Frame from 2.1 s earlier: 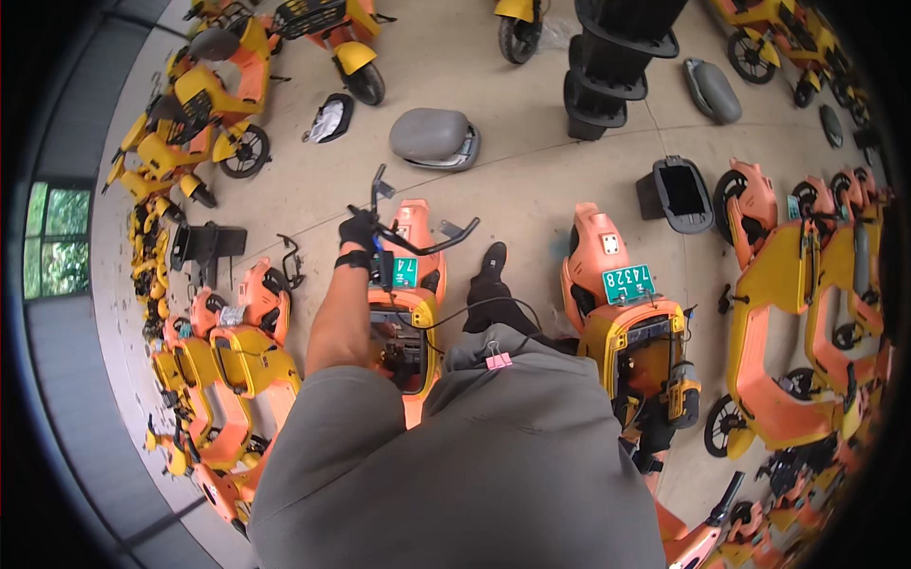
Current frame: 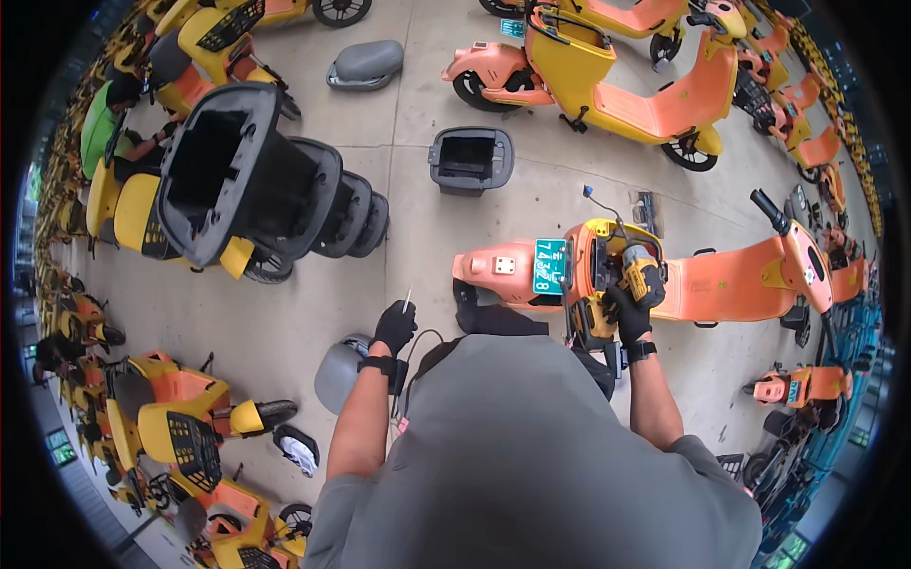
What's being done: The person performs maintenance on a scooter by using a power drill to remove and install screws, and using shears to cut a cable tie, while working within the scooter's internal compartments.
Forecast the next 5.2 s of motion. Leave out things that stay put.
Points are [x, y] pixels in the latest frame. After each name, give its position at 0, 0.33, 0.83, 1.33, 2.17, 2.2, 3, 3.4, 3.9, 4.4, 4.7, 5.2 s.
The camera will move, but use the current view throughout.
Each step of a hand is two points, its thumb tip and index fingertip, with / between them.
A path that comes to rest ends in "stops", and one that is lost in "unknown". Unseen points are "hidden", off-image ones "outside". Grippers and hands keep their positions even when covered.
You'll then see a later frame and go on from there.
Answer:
yellow and black cordless impact driver: [636, 279] [630, 290] [620, 303] [624, 250] [655, 172] [655, 173] [639, 198] [624, 188] [617, 165] [611, 144] [601, 155] [577, 206]
blue-handled scissors: [406, 306] [415, 230] [450, 138] [401, 140] [494, 143] [497, 147] [473, 79] [453, 83] [427, 90] [401, 99] [523, 117] [548, 224]
dark gray plastic seat bucket: [471, 159] [471, 159] [471, 159] [471, 159] [471, 159] [471, 159] [482, 127] [444, 125] [453, 121] [457, 114] stops
left hand: [413, 307]/[415, 315] [419, 238]/[417, 245] [450, 143]/[445, 146] [387, 159]/[386, 157] [506, 152]/[510, 148] [507, 156]/[512, 153] [478, 84]/[472, 81] [432, 83]/[420, 81] [414, 87]/[409, 98] [410, 100]/[404, 105] [527, 126]/[525, 128] [551, 232]/[555, 234]
right hand: [613, 291]/[615, 288] [604, 297]/[607, 295] [598, 305]/[604, 305] [603, 259]/[611, 263] [633, 189]/[642, 190] [632, 189]/[641, 191] [628, 217]/[613, 215] [618, 211]/[605, 207] [612, 190]/[592, 185] [590, 154]/[591, 166] [583, 158]/[587, 164] [568, 207]/[561, 208]

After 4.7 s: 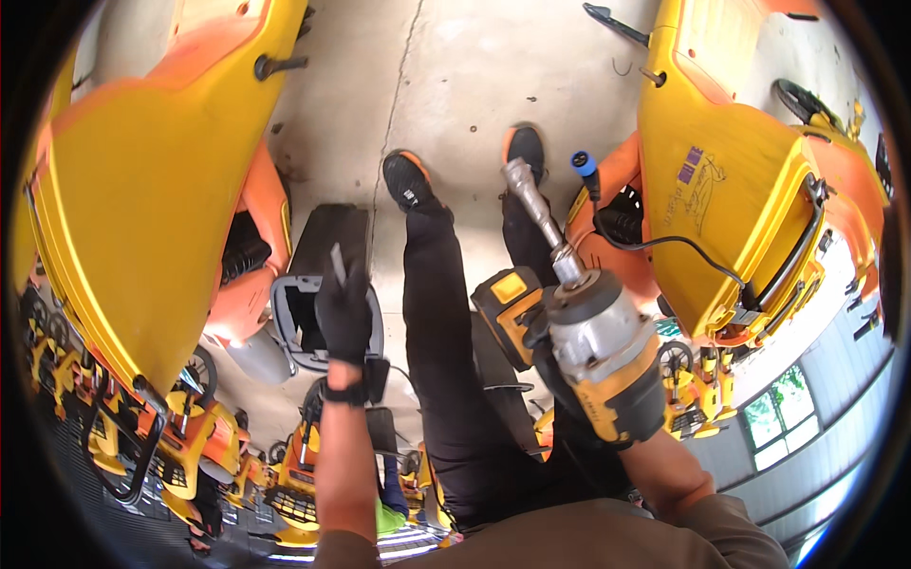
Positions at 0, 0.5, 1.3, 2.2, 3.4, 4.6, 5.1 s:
yellow and black cordless impact driver: [587, 349] [623, 317] [662, 357] outside hidden hidden hidden
blue-handled scissors: [340, 277] [511, 117] [446, 172] [365, 383] [129, 517] hidden hidden
left hand: [361, 266]/[358, 256] [530, 117]/[531, 106] [459, 171]/[450, 171] [365, 383]/[371, 368] unknown
right hand: [556, 341]/[564, 309] [616, 311]/[603, 303] [664, 358]/[662, 337] outside unknown

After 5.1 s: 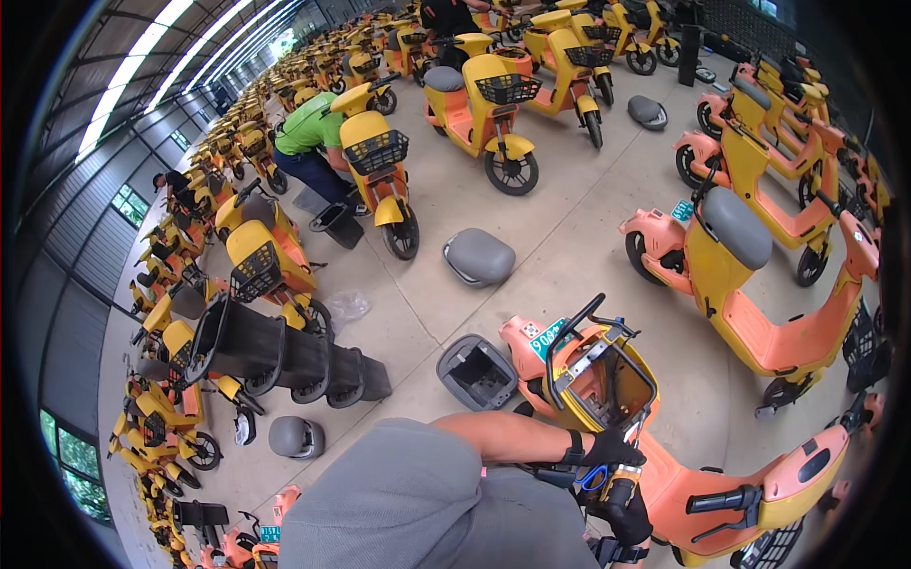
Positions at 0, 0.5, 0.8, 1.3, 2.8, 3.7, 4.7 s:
yellow and black cordless impact driver: [618, 486] [627, 493] [635, 480] [634, 483] [622, 468] [624, 467] [642, 455]
blue-handled scissors: [606, 462] [617, 480] [602, 463] [408, 415] hidden [409, 446] [558, 394]
left hand: [642, 455]/[635, 453] [648, 482]/[634, 478] [626, 471]/[615, 468] [420, 423]/[415, 428] [388, 470]/[397, 464] [421, 451]/[419, 459] [562, 365]/[560, 377]
right hand: [603, 504]/[619, 470] [618, 494]/[631, 478] [627, 488]/[633, 478] [639, 477]/[635, 478] [615, 468]/[632, 462] [636, 467]/[654, 478] [584, 413]/[588, 398]

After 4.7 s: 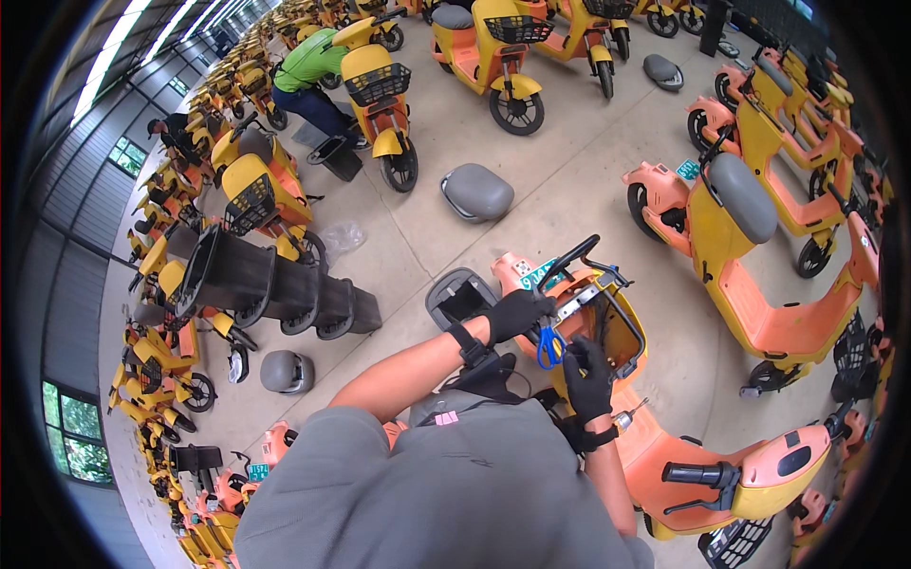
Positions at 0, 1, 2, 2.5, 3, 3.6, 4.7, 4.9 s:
blue-handled scissors: [547, 334] [581, 340] [564, 330] [608, 265] [612, 266] [616, 273] [538, 274] [540, 283]
left hand: [554, 305]/[550, 317] [522, 262]/[525, 270] [573, 283]/[574, 290] [574, 295]/[568, 303] [578, 299]/[569, 307] [568, 295]/[565, 299] [548, 280]/[539, 290] [547, 274]/[538, 287]
right hand: [571, 358]/[577, 343] [566, 353]/[573, 343] [551, 334]/[555, 333] [590, 264]/[608, 271] [601, 256]/[614, 271] [602, 266]/[614, 278] [528, 269]/[524, 279] [536, 272]/[523, 285]

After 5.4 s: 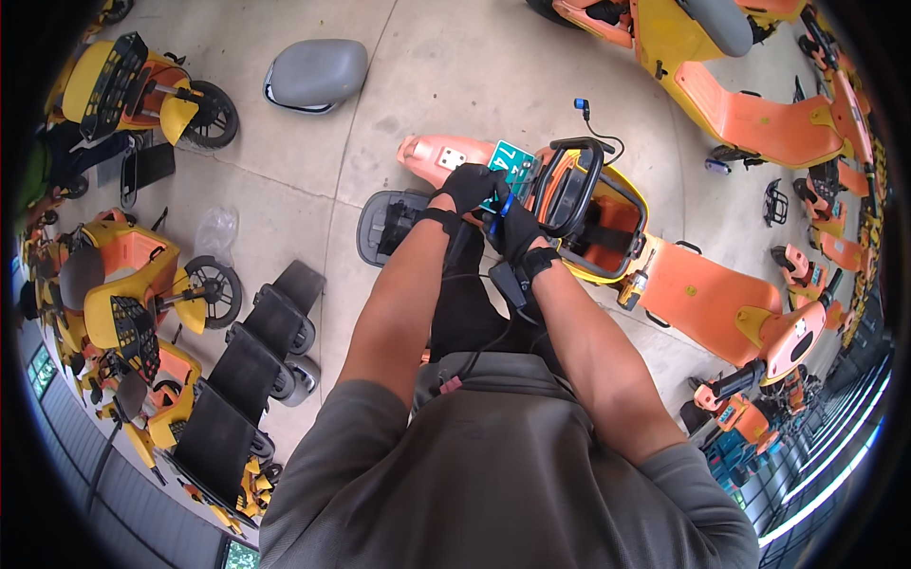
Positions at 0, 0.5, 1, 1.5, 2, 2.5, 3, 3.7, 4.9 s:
blue-handled scissors: [510, 202] [501, 209] [525, 242] [584, 253] [570, 241] hidden hidden hidden [566, 340]
left hand: [500, 178]/[491, 188] [491, 174]/[483, 183] [407, 191]/[425, 193] [412, 255]/[426, 246] [449, 325]/[444, 317] [449, 345]/[448, 337] [377, 533]/[381, 533] [413, 387]/[414, 383] [527, 354]/[530, 339]
right hand: [498, 182]/[487, 208] [493, 198]/[484, 223] [512, 258]/[509, 251] [570, 267]/[565, 258] [553, 247]/[555, 243] [447, 387]/[417, 384] [431, 399]/[401, 399] [434, 360]/[425, 344] [561, 354]/[574, 335]

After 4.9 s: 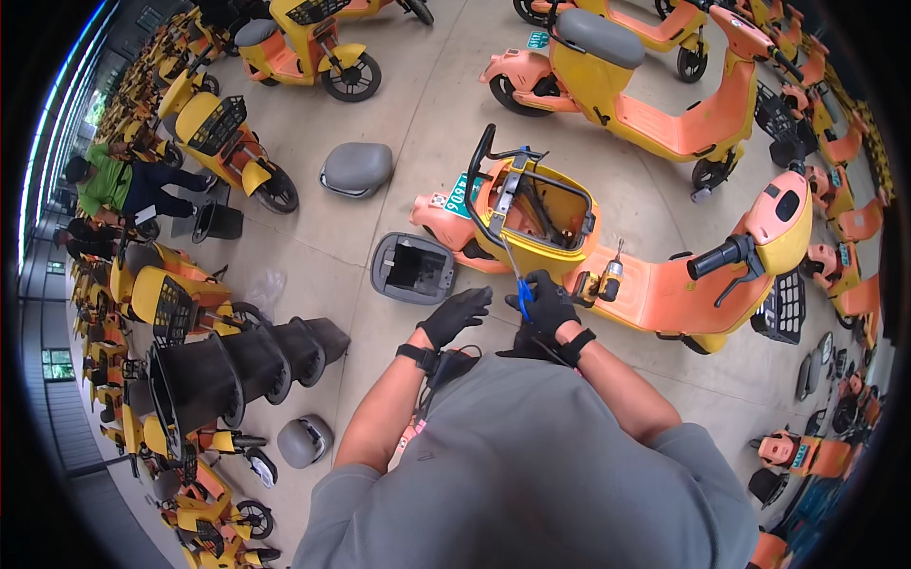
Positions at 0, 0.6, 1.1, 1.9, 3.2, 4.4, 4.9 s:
yellow and black cordless impact driver: [601, 283] [601, 283] [601, 282] [606, 295] [536, 218] [614, 200] [565, 223]
blue-handled scissors: [520, 284] [484, 288] [376, 367] [387, 352] [467, 267] [481, 258] hidden
left hand: [481, 295]/[490, 297] [485, 270]/[492, 279] [399, 379]/[397, 380] [405, 358]/[408, 355] [478, 228]/[490, 234] [499, 249]/[508, 256] [401, 399]/[406, 402]
right hand: [515, 297]/[530, 284] [519, 293]/[520, 278] [599, 287]/[623, 291] [603, 303]/[610, 299] [567, 244]/[557, 191] [593, 215]/[590, 187] [562, 244]/[555, 229]

